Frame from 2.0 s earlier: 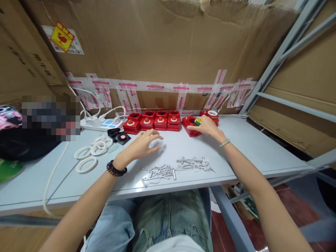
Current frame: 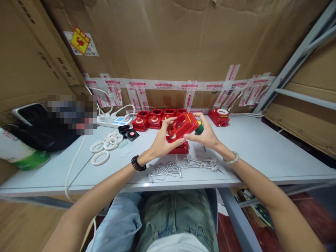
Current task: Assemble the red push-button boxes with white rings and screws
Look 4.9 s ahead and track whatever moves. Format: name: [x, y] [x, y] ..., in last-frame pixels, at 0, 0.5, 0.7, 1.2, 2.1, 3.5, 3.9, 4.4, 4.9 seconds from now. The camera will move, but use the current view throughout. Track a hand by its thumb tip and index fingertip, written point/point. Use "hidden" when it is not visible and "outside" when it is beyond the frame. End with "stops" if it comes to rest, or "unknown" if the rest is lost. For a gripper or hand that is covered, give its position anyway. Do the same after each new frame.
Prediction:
white plastic ring: [110, 143] [127, 138] [139, 135] [173, 124] [178, 129] stops
left hand: [186, 140]/[178, 120] [132, 137]/[126, 129] [119, 142]/[110, 138] [176, 131]/[175, 115] [181, 141]/[180, 120] [179, 138]/[183, 121] [178, 138]/[183, 123] [173, 127]/[179, 120] [175, 130]/[177, 121]
right hand: [182, 137]/[187, 118] [186, 132]/[191, 112] [186, 131]/[191, 112] [184, 142]/[188, 114] [183, 147]/[186, 115] stops

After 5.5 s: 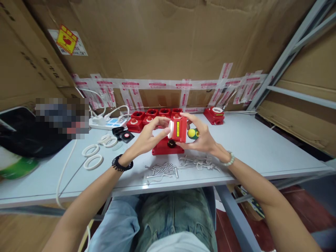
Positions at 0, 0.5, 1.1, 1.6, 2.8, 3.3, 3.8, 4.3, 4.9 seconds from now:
green and yellow screwdriver: [193, 134] [194, 132] [194, 133] [197, 132] [202, 133] [200, 134] stops
red box cover: [179, 130] [180, 128] [180, 129] [182, 131] [186, 128] [183, 131] [182, 132] stops
white plastic ring: [171, 130] [172, 128] [172, 129] [174, 133] [181, 119] [178, 123] [177, 124] stops
left hand: [170, 131]/[171, 119] [173, 138]/[173, 117] [171, 135]/[173, 122] [175, 143]/[178, 124] [161, 139]/[158, 148] [153, 158]/[148, 160] [147, 167]/[143, 165] [143, 192]/[143, 180] [137, 215]/[142, 192]
right hand: [177, 144]/[180, 115] [178, 143]/[180, 115] [178, 144]/[181, 113] [181, 146]/[180, 116] [188, 125]/[187, 113] [184, 132]/[184, 115] [184, 133]/[184, 115] [183, 134]/[183, 116] [182, 135]/[182, 116]

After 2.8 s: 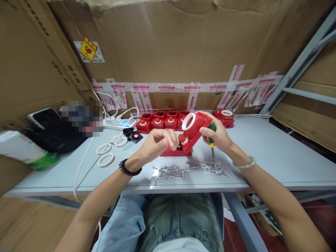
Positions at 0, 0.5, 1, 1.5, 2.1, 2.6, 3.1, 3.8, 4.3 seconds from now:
green and yellow screwdriver: [211, 137] [209, 137] [209, 138] [208, 138] [207, 139] [206, 139] [207, 136] [202, 133] [204, 130]
red box cover: [194, 131] [191, 134] [191, 135] [190, 135] [189, 136] [188, 136] [187, 131] [180, 136] [182, 132]
white plastic ring: [189, 122] [186, 126] [185, 127] [185, 127] [184, 129] [182, 130] [184, 124] [183, 131] [186, 126]
left hand: [171, 142]/[167, 150] [163, 160]/[157, 161] [158, 168]/[152, 166] [153, 193]/[153, 181] [148, 215]/[152, 192] [143, 230]/[148, 199] [185, 156]/[178, 137] [180, 148]/[179, 126] [122, 125]/[122, 131]
right hand: [197, 128]/[195, 116] [193, 135]/[193, 118] [193, 136]/[192, 118] [191, 137]/[191, 119] [190, 138]/[190, 119] [190, 139]/[189, 119] [189, 139]/[194, 118] [189, 147]/[186, 123] [189, 142]/[190, 121]

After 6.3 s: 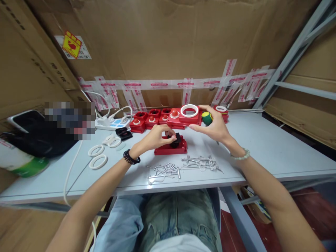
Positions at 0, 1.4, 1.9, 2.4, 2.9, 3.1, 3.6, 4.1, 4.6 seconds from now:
green and yellow screwdriver: [207, 119] [208, 119] [206, 120] [206, 119] [207, 119] [207, 119] [206, 119] [203, 122] [193, 130]
red box cover: [185, 117] [185, 116] [185, 117] [184, 118] [185, 117] [185, 117] [185, 117] [181, 119] [169, 132]
white plastic ring: [190, 111] [190, 111] [189, 112] [188, 112] [189, 111] [189, 111] [189, 112] [186, 114] [173, 126]
clear round disc: [121, 154] [121, 154] [121, 154] [124, 143] [173, 136] [173, 136] [174, 136] [174, 136] hidden
left hand: [176, 138]/[175, 137] [145, 133]/[146, 133] [126, 145]/[121, 145] [128, 145]/[125, 137] [174, 140]/[175, 134] [173, 141]/[174, 134] [175, 140]/[175, 134] [168, 134]/[163, 126] [173, 140]/[172, 120]
right hand: [189, 127]/[195, 108] [189, 127]/[195, 108] [189, 127]/[194, 109] [189, 128]/[194, 109] [189, 127]/[195, 108] [189, 127]/[195, 108] [189, 127]/[195, 109] [186, 130]/[191, 111] [179, 143]/[178, 120]

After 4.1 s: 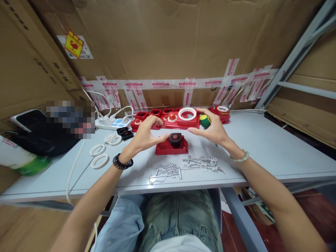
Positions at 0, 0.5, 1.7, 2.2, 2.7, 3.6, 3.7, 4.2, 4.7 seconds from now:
green and yellow screwdriver: [205, 122] [195, 130] [188, 138] [188, 138] [189, 137] [189, 141] stops
red box cover: [182, 119] [170, 132] [171, 139] stops
white plastic ring: [187, 114] [174, 127] [175, 135] stops
left hand: [170, 134]/[164, 126] [174, 140]/[174, 120] [175, 147]/[175, 130] [175, 147]/[176, 129] [174, 148]/[176, 130] [176, 151]/[176, 132] stops
right hand: [187, 130]/[192, 111] [180, 143]/[179, 121] [178, 146]/[174, 138] [181, 145]/[174, 138] stops

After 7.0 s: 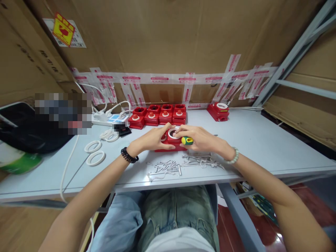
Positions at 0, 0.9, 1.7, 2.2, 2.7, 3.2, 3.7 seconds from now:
green and yellow screwdriver: [188, 141] [191, 134] [191, 133] [200, 133] [186, 139] [185, 140] [191, 134]
right hand: [184, 144]/[173, 139] [181, 145]/[178, 128] [181, 144]/[178, 124] [195, 110]/[197, 127] [181, 131]/[185, 134] [179, 133]/[183, 136] [188, 122]/[193, 129]

